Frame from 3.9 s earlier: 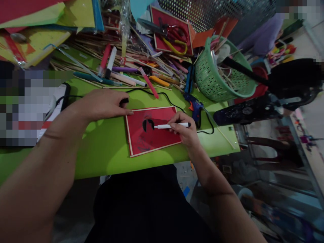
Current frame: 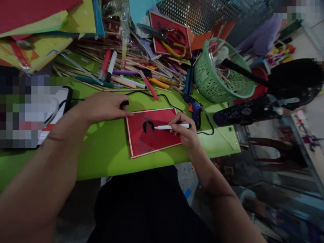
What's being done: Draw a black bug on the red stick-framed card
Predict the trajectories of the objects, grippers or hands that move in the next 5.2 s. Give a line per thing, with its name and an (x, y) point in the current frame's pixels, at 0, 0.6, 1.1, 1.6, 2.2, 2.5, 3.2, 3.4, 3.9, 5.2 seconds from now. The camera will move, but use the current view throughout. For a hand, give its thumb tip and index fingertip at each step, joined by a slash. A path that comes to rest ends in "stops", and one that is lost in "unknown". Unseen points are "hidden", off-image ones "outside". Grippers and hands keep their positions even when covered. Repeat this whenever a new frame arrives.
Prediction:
white marker with black tip: (172, 127) (175, 119) (176, 120) (170, 124) stops
black marker cap: (125, 103) (123, 100) (116, 97) (118, 100) stops
left hand: (130, 114)/(120, 112) (132, 105)/(122, 108) (124, 102)/(117, 105) (126, 104)/(118, 107) (130, 111)/(116, 109) (129, 111)/(116, 110) (127, 111)/(116, 110) (127, 110)/(116, 109) (127, 111)/(116, 109) (125, 113)/(116, 111)
right hand: (169, 125)/(170, 126) (174, 118)/(175, 116) (176, 119)/(175, 118) (166, 122)/(168, 123) stops

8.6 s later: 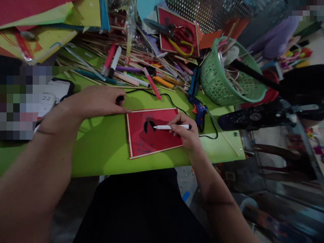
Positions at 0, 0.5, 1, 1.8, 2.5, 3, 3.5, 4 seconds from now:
right hand: (169, 126)/(170, 126) (167, 125)/(169, 126) (169, 126)/(170, 127) (168, 124)/(170, 125) (167, 124)/(168, 125) (168, 125)/(170, 126) (170, 126)/(172, 127) (176, 122)/(177, 124)

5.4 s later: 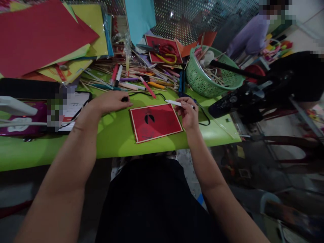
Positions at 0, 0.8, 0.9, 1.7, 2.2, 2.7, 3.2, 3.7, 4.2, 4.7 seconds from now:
white marker with black tip: (179, 104) (178, 105) (179, 105) (179, 102) (176, 105) (175, 107) (167, 112) (164, 116) stops
black marker cap: (125, 99) (133, 103) (134, 103) (127, 100) (124, 97) (129, 100) stops
left hand: (132, 105)/(128, 105) (135, 110)/(133, 108) (134, 109)/(134, 108) (135, 107)/(130, 105) (131, 104)/(128, 102) (128, 100)/(129, 98) (127, 138)/(138, 130) (129, 145)/(141, 136) (130, 147)/(141, 135) (133, 146)/(139, 134)
right hand: (180, 100)/(178, 102) (178, 100)/(177, 103) (180, 101)/(177, 103) (181, 100)/(178, 101) (178, 101)/(174, 103) (173, 107)/(172, 105) (163, 111)/(163, 111) (159, 115)/(162, 116) stops

